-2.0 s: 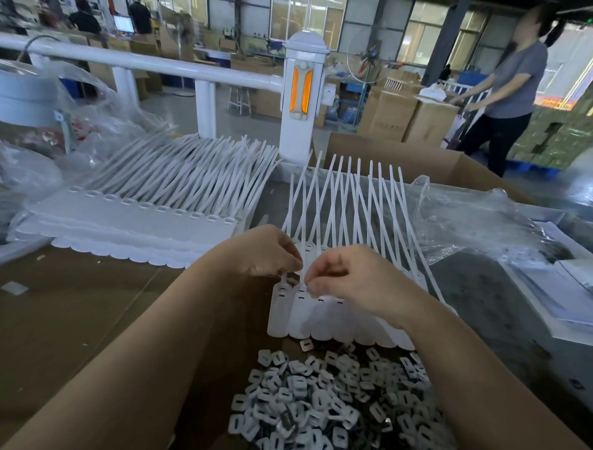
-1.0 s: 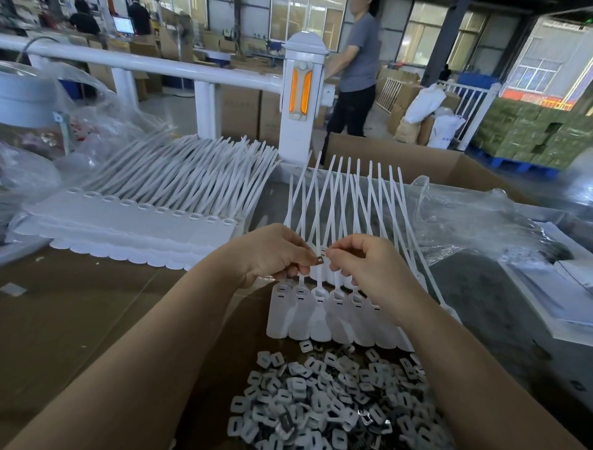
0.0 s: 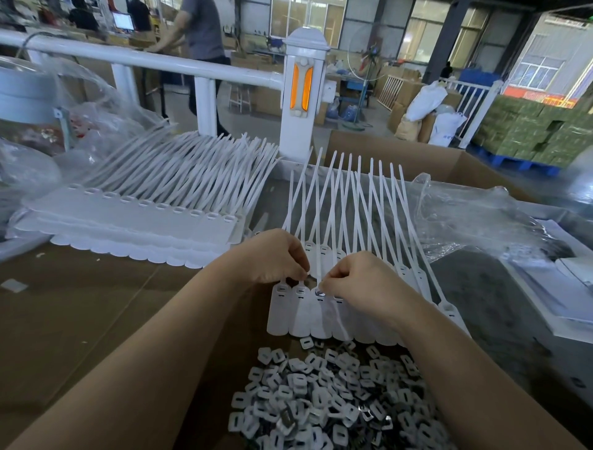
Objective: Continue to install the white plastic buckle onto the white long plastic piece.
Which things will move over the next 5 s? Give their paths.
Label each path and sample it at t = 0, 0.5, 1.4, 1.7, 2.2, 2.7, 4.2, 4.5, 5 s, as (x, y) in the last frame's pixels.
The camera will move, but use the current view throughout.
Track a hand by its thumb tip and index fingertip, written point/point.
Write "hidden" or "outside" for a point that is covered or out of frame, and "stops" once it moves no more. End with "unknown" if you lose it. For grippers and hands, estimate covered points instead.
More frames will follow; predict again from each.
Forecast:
small buckle insert: hidden hidden hidden hidden (338, 253) (336, 259) (326, 278) (327, 280) (330, 284)
left hand: (307, 275)/(310, 273) (306, 275)/(309, 273) (385, 363)/(391, 357) (377, 329)/(377, 328) (336, 255)/(336, 253) (332, 264)/(329, 256) (319, 284)/(322, 278) (319, 286)/(325, 279) (327, 288)/(327, 282)
right hand: (321, 284)/(322, 294) (317, 283)/(322, 288) (344, 255)/(342, 261) (344, 254)/(344, 262) (339, 247)/(333, 261) (336, 252)/(332, 260) (329, 268)/(327, 270) stops

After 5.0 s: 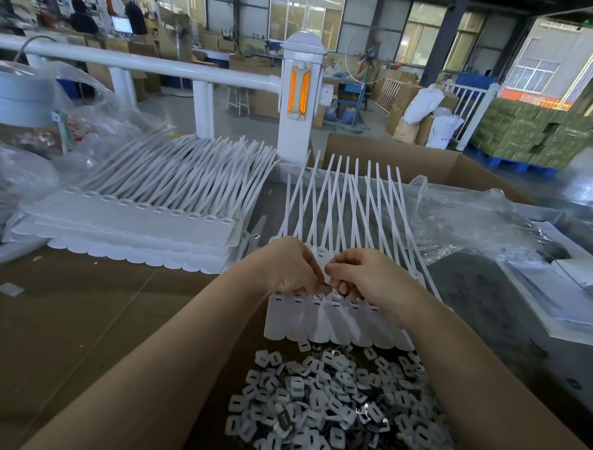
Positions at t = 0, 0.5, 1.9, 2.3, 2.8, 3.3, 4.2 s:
strip of joined white plastic seal ties: (343, 311) (343, 311) (336, 306) (337, 306) (337, 300) (338, 296) (336, 290)
left hand: (324, 290)/(324, 284) (321, 292)/(322, 285) (279, 257)/(286, 239) (276, 248)/(274, 235) (279, 219)/(282, 208) (272, 209)/(272, 200) (272, 218)/(273, 217)
right hand: (327, 269)/(323, 272) (325, 268)/(322, 272) (330, 273)/(325, 258) (337, 268)/(342, 249) (368, 249)/(406, 234) (404, 248)/(429, 230) (391, 243)/(405, 219)

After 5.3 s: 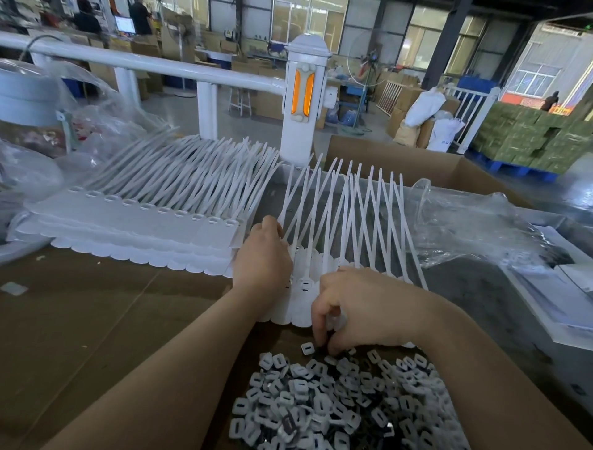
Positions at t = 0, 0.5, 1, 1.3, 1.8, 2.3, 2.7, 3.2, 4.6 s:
strip of joined white plastic seal ties: (329, 289) (329, 291) (332, 299) (334, 309) stops
small buckle insert: hidden hidden (329, 266) (334, 260) (332, 260) (331, 275) (328, 297) hidden hidden
left hand: (278, 236)/(276, 230) (279, 237)/(275, 232) (284, 237)/(278, 231) (322, 243)/(329, 243) (334, 258)/(331, 258) (327, 276)/(322, 277) (331, 293)/(316, 293) (330, 294)/(320, 291) (354, 366)/(359, 355)
right hand: (318, 351)/(313, 343) (313, 348)/(310, 346) (332, 264)/(330, 267) (341, 261)/(336, 265) (336, 256)/(328, 262) (344, 252)/(338, 257) stops

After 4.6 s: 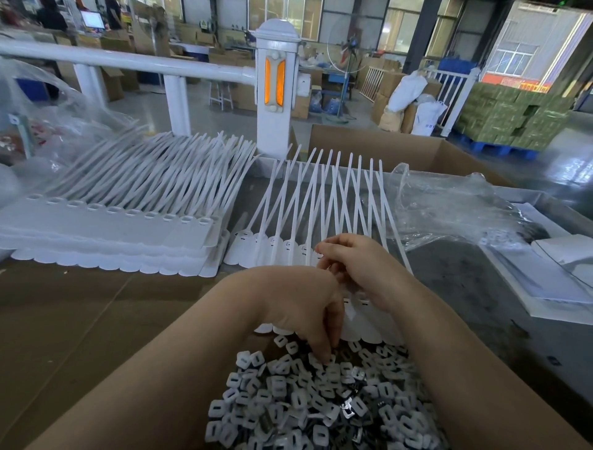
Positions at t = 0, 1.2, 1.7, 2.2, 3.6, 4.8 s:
small buckle insert: hidden (321, 254) (315, 252) (309, 288) (310, 291) hidden
left hand: (333, 358)/(336, 347) (320, 250)/(323, 250) (313, 254)/(310, 254) (308, 280)/(302, 277) (309, 288)/(302, 282) (334, 366)/(345, 348)
right hand: (318, 245)/(316, 253) (321, 252)/(319, 253) (314, 259)/(312, 256) (320, 249)/(313, 255) (312, 259)/(307, 260) (319, 252)/(310, 261)

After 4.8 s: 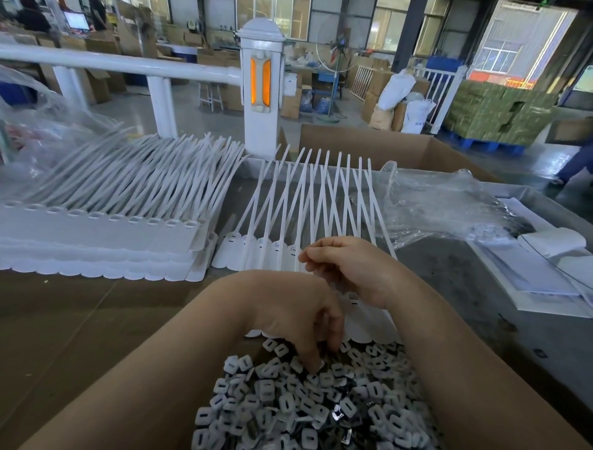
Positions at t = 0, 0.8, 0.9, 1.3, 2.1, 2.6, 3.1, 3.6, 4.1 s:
left hand: (324, 367)/(335, 349) (338, 368)/(345, 351) (342, 381)/(346, 358) (328, 361)/(330, 351) (339, 364)/(338, 362) (307, 368)/(309, 356) (341, 381)/(341, 374) (315, 332)/(318, 329) (304, 273)/(300, 260)
right hand: (308, 253)/(299, 262) (305, 253)/(298, 264) (305, 253)/(299, 264) (308, 253)/(300, 263) (308, 253)/(301, 263) (310, 252)/(301, 262) (309, 251)/(302, 262) (318, 252)/(312, 263) (312, 276)/(307, 267)

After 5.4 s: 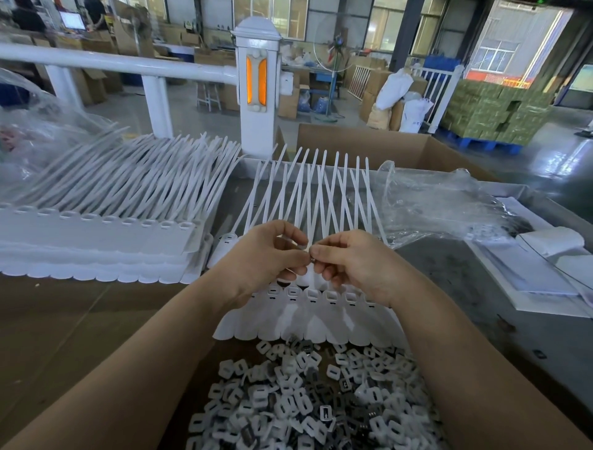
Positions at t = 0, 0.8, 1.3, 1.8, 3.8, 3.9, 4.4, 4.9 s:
small metal locking clip: (310, 256) (313, 281) (310, 295) (311, 296) hidden hidden hidden hidden
left hand: (307, 256)/(305, 245) (301, 273)/(305, 260) (301, 275)/(305, 268) (311, 285)/(314, 280) unknown
right hand: (308, 252)/(307, 258) (310, 278)/(316, 284) (309, 292)/(316, 299) (314, 282)/(321, 288) (315, 278)/(324, 279) (316, 276)/(325, 278) (321, 284)/(322, 271) (318, 285)/(320, 270)

